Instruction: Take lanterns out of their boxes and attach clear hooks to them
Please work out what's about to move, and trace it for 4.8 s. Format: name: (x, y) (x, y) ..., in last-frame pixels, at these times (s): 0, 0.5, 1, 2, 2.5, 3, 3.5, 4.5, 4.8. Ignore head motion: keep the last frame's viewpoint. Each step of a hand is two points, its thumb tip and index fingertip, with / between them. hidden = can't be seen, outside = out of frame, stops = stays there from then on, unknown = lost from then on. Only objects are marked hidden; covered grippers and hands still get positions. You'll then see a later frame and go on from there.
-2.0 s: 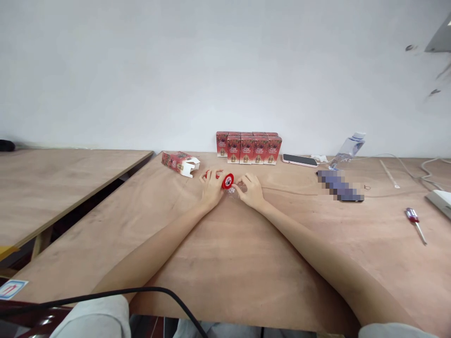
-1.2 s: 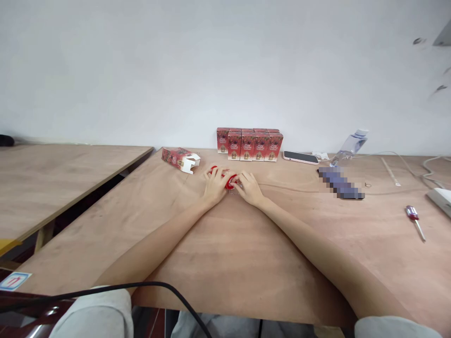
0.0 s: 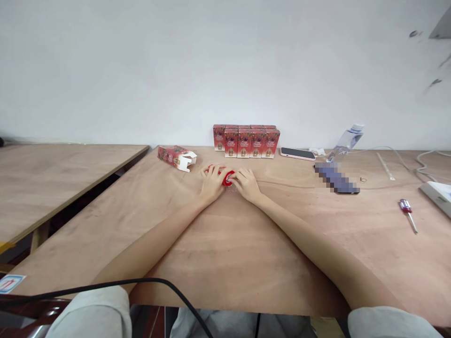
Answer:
small red lantern: (222, 176) (223, 175) (222, 176) (220, 171) (215, 166) (215, 163) (223, 162) stops
left hand: (224, 179)/(231, 171) (225, 179)/(231, 170) (226, 178)/(231, 170) (227, 175)/(234, 173) (226, 173)/(232, 170) (224, 170)/(229, 169) (228, 172)/(235, 172) (225, 172)/(218, 158) (224, 171)/(218, 160)
right hand: (229, 179)/(230, 181) (230, 178)/(230, 180) (231, 177)/(229, 180) (237, 181)/(236, 182) (234, 183)/(233, 184) (238, 201)/(236, 203) (234, 183)/(232, 181) (235, 183)/(237, 183) (236, 180)/(238, 181)

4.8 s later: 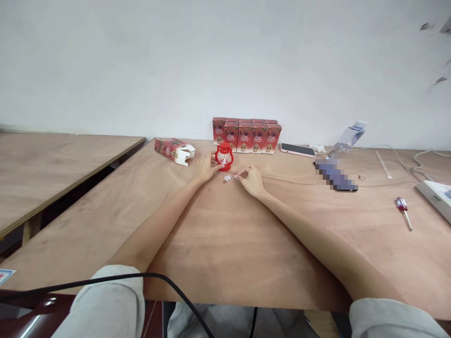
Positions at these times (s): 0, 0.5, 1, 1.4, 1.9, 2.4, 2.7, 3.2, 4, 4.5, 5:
left hand: (223, 166)/(217, 155) (226, 166)/(218, 156) (222, 162)/(211, 155) (224, 164)/(216, 154) (225, 168)/(219, 156) (214, 181)/(214, 177) (216, 181)/(214, 181) (216, 184)/(214, 184) (218, 185)/(215, 186) (229, 181)/(228, 173) (229, 181)/(224, 166)
right hand: (235, 176)/(237, 177) (232, 171)/(231, 173) (217, 183)/(220, 181) (224, 192)/(226, 191) (227, 191)/(231, 190) (237, 180)/(237, 176) (236, 179)/(235, 179) (232, 179)/(230, 178) (233, 184)/(230, 181) (241, 176)/(236, 174) (244, 142)/(240, 127)

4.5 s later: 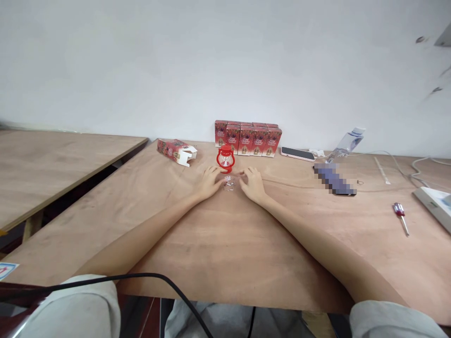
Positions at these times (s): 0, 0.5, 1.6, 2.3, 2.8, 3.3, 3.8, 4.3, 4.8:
red printed lantern box: (232, 138) (232, 138) (265, 162) (244, 187) (241, 184) (235, 176) (230, 174) (240, 185) (238, 176)
left hand: (229, 182)/(229, 175) (230, 182)/(225, 168) (233, 183)/(232, 171) (225, 181)/(230, 171) (225, 175)/(229, 169) (216, 167)/(224, 176) (212, 164)/(222, 174) (224, 183)/(224, 172) (221, 182)/(218, 166)
right hand: (241, 178)/(237, 176) (245, 145)/(241, 130) (271, 170)/(280, 158) (263, 191)/(262, 177) (262, 188)/(261, 179) (273, 180)/(267, 170) (267, 183)/(260, 179) (259, 190)/(256, 190) unknown

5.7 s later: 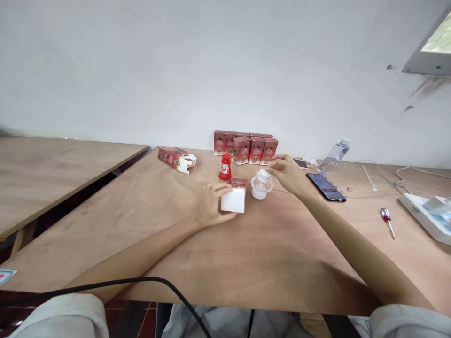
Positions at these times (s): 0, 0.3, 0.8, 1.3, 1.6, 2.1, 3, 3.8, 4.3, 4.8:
red printed lantern box: (235, 195) (238, 196) (208, 183) (214, 185) (216, 186) (210, 181) (212, 181) (207, 179) (179, 166) (171, 166)
left hand: (237, 210)/(232, 190) (238, 221)/(242, 219) (225, 203)/(225, 194) (225, 199)/(224, 186) (224, 197)/(221, 176) (224, 193)/(222, 176) (223, 191)/(224, 178) (215, 185)/(217, 184) (188, 176)/(187, 178) (171, 175)/(177, 167)
right hand: (267, 166)/(267, 171) (266, 169)/(266, 172) (226, 206)/(230, 192) (221, 204)/(236, 199) (227, 200)/(235, 197) (232, 200)/(228, 183) (229, 196)/(232, 193) (228, 199)/(230, 201) (230, 201)/(228, 199) (229, 208)/(222, 204)

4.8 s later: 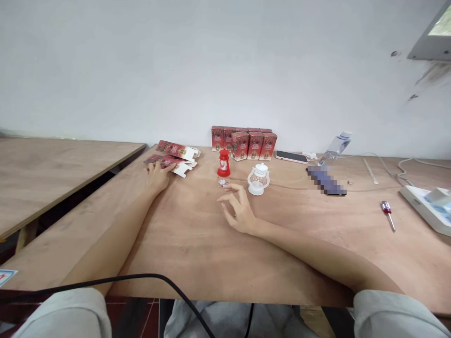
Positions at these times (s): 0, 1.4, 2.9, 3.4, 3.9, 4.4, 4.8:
small white lantern: (259, 179) (237, 189) (239, 200) (227, 185) (221, 178) stops
left hand: (168, 173)/(175, 165) (231, 200)/(233, 182) (238, 206)/(239, 193) (223, 185)/(228, 183) (216, 177)/(222, 181) stops
right hand: (226, 205)/(219, 201) (252, 189)/(254, 189) (250, 185)/(254, 200) (259, 175)/(267, 184) (247, 176)/(250, 179) (237, 188)/(237, 183) (240, 170)/(238, 167)

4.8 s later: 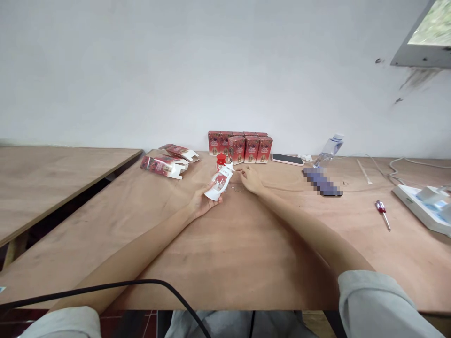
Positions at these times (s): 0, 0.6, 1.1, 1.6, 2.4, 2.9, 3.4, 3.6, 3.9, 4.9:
small white lantern: (220, 182) (220, 182) (221, 182) (222, 185) (226, 197) (223, 193) (224, 194) (224, 193) (224, 193) (219, 194)
left hand: (214, 182)/(220, 184) (215, 182)/(217, 181) (218, 182)/(217, 182) (223, 188)/(212, 185) (231, 201)/(228, 191) (225, 198)/(224, 188) (224, 198)/(225, 189) (224, 198)/(225, 188) (225, 197)/(225, 188) (218, 199)/(226, 193)
right hand: (237, 173)/(235, 170) (229, 152)/(229, 156) (229, 150)/(227, 151) (236, 193)/(235, 179) (234, 204)/(233, 203) (246, 191)/(243, 195) (243, 187)/(241, 187) (246, 186)/(242, 179) (240, 191)/(236, 189) (232, 199)/(230, 202)

